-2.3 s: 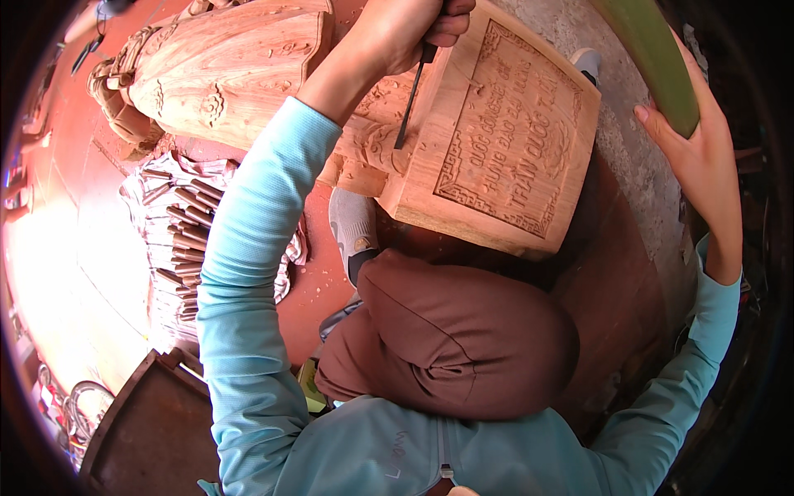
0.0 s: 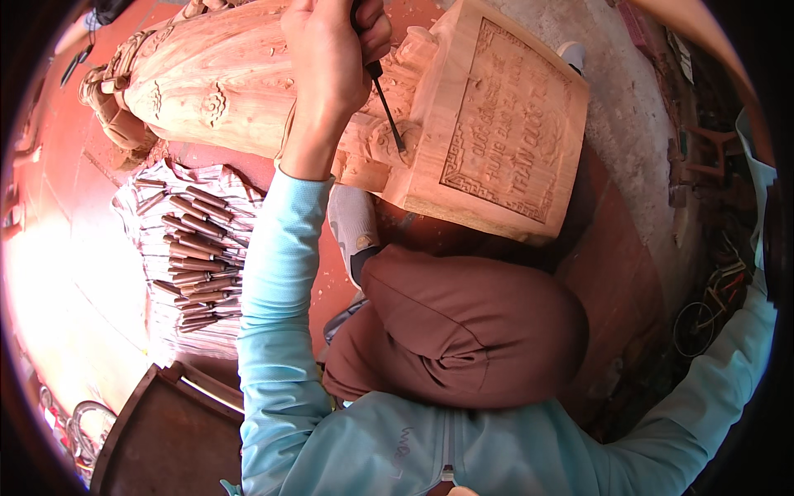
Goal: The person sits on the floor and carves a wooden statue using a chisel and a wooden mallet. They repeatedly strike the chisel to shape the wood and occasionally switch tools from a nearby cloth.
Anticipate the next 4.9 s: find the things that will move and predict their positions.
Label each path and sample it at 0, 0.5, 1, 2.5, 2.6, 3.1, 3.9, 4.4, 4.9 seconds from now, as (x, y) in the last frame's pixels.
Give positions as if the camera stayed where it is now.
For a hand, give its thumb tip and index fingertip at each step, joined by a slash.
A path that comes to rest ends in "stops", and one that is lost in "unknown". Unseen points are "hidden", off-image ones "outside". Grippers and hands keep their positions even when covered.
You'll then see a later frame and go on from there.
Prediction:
chisel with dark wooden handle: (370, 57) (341, 73) (324, 81) (329, 154) (320, 152) (356, 77) (397, 54) (355, 80) (333, 105)
long green club mallet: hidden hidden hidden (442, 8) outside (490, 5) hidden hidden outside
left hand: outside outside outside (281, 94)/(262, 52) (277, 103)/(269, 72) outside/(321, 26) outside outside (283, 29)/outside

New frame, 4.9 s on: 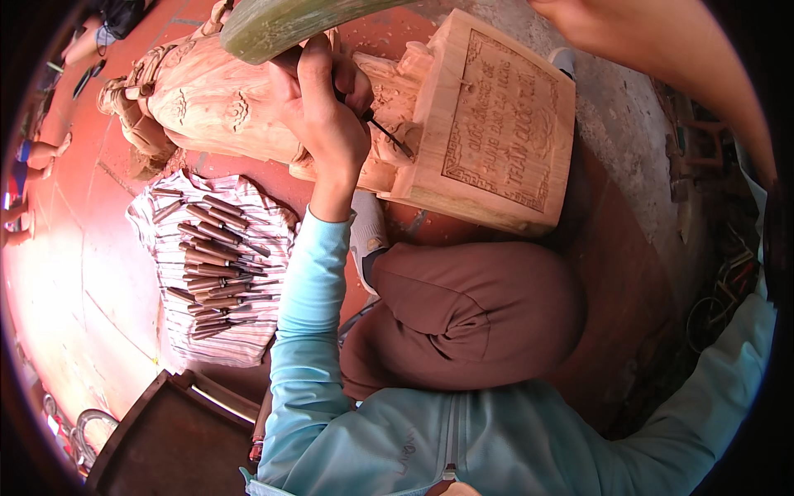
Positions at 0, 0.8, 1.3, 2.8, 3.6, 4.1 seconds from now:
chisel with dark wooden handle: (349, 102) (338, 135) (334, 150) (481, 230) (438, 211) (457, 220)
long green club mallet: (341, 7) (368, 6) (377, 30) (661, 224) (663, 322) (635, 312)
left hand: (309, 38)/(309, 13) (296, 91)/(293, 71) (291, 113)/(294, 90) (568, 272)/(527, 272) (527, 231)/(478, 229) (544, 273)/(495, 277)
right hand: outside (564, 13)/outside (566, 37)/outside (630, 229)/(640, 218) (649, 227)/(665, 229) (652, 216)/(657, 213)

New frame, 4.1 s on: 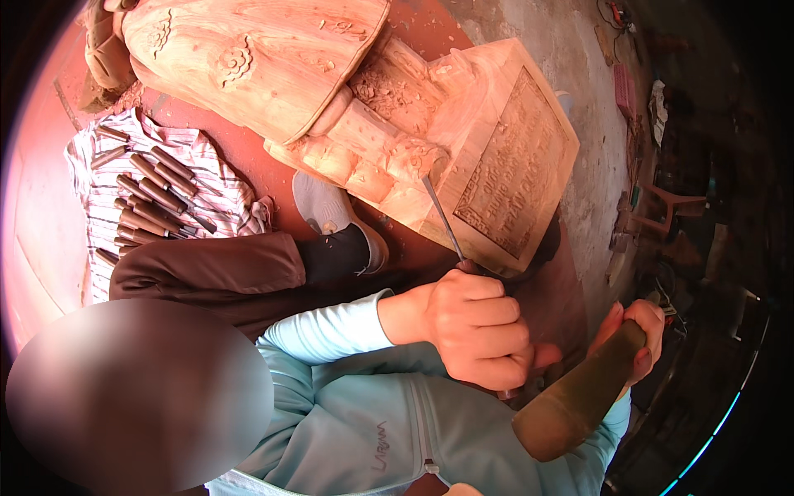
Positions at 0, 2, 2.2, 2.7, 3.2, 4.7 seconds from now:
chisel with dark wooden handle: (471, 278) (377, 175) (351, 173) (360, 186) (344, 228) (485, 210)
long green club mallet: (598, 378) (532, 230) (532, 229) (535, 231) (535, 233) (533, 284)
left hand: (541, 344)/(503, 343) (251, 150)/(292, 87) (209, 134)/(256, 87) (260, 231)/(246, 184) (308, 262)/(257, 250) (532, 244)/(536, 221)
right hand: (623, 304)/(640, 326) (513, 240)/(517, 223) (513, 240)/(519, 224) (514, 239)/(519, 228) (516, 238)/(520, 225) (514, 293)/(520, 277)

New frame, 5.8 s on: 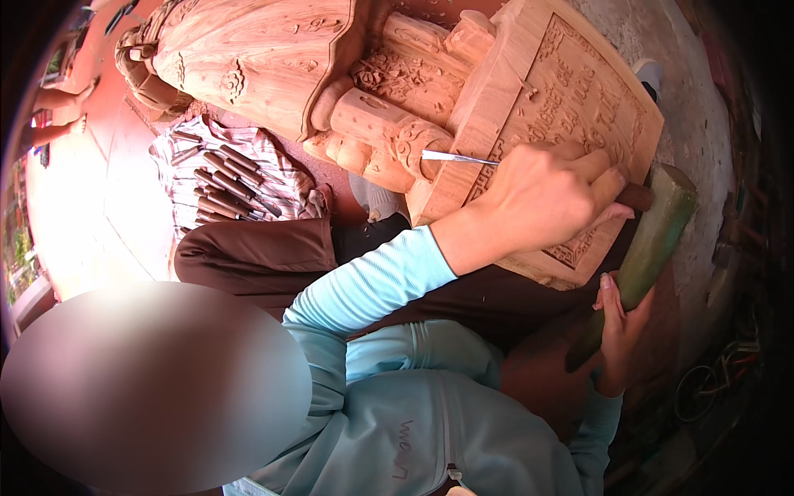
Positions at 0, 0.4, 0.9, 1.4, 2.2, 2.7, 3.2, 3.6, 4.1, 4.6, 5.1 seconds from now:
chisel with dark wooden handle: (536, 171) (540, 179) (536, 173) (538, 160) (550, 146) (542, 124) (525, 110) (539, 116) (544, 117) (543, 113) (529, 96)
long green club mallet: (636, 273) (634, 281) (633, 270) (640, 259) (663, 252) (669, 210) (664, 180) (679, 185) (698, 192) (698, 192) (687, 161)
left hand: (615, 215)/(613, 175) (614, 221)/(609, 186) (610, 213)/(608, 172) (626, 200)/(615, 162) (640, 173)/(625, 131) (633, 137)/(606, 107) (619, 107)/(591, 78) (632, 120)/(610, 89) (640, 123)/(621, 87) (639, 116)/(619, 80) (623, 85)/(597, 54)
right hand: (605, 279)/(627, 259) (604, 288)/(624, 268) (601, 279)/(622, 261) (608, 267)/(630, 246) (625, 261)/(646, 241) (643, 219)/(657, 191) (646, 194)/(660, 154) (652, 194)/(665, 159) (669, 198)/(678, 178) (669, 200)/(678, 176) (663, 175)/(678, 133)

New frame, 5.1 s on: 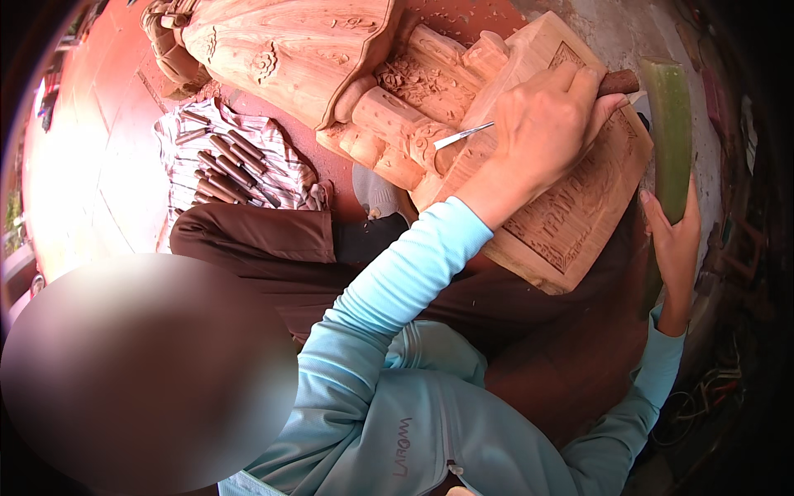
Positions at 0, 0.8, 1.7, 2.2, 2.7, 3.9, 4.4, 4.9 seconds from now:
chisel with dark wooden handle: (536, 110) (519, 99) (524, 94) (517, 90) (528, 104) (529, 101) (405, 239) (402, 252)
long green club mallet: (672, 180) (665, 152) (675, 146) (671, 144) (667, 152) (681, 168) (621, 196) (619, 195)
left hand: (618, 107)/(598, 79) (595, 82)/(575, 55) (597, 70)/(573, 35) (585, 62)/(559, 32) (599, 84)/(580, 55) (595, 74)/(585, 45) (473, 239)/(459, 206) (460, 273)/(455, 232)
right hand: (650, 191)/(666, 155) (642, 158)/(654, 111) (654, 159)/(670, 111) (649, 159)/(660, 112) (643, 157)/(656, 113) (655, 171)/(663, 138) (601, 204)/(608, 173) (601, 203)/(606, 172)

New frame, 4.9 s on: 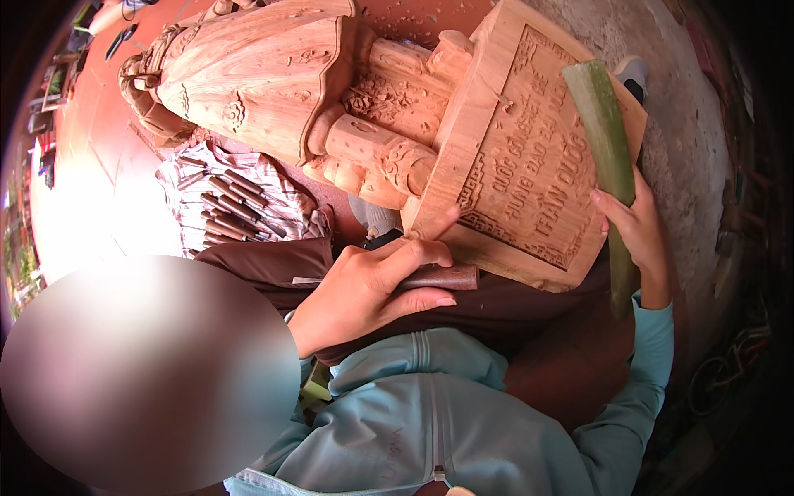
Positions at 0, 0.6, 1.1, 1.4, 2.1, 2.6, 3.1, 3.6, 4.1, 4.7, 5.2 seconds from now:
chisel with dark wooden handle: (387, 279) (302, 247) (325, 241) (334, 256) (360, 277) (355, 276) (357, 284) (353, 269) (352, 266) (334, 254) (343, 264)
long green club mallet: (615, 177) (617, 182) (610, 198) (488, 366) (446, 449) (442, 454) (460, 439) (448, 458) (440, 442) (427, 420) (449, 424)
left hand: (447, 292)/(437, 252) (244, 257)/(232, 203) (317, 247)/(239, 250) (338, 261)/(258, 288) (390, 269)/(322, 321) (388, 267)/(323, 320) (388, 284)/(316, 334) (379, 271)/(324, 293) (372, 263)/(308, 304) (349, 258)/(282, 288) (361, 260)/(294, 295)
right hand: (596, 190)/(598, 155) (596, 188)/(597, 158) (590, 222)/(613, 162) (542, 337)/(479, 355) (416, 431)/(353, 433) (407, 440)/(358, 427) (443, 428)/(391, 423) (405, 453)/(359, 434) (388, 425)/(367, 406) (380, 392)/(396, 372) (404, 421)/(362, 413)

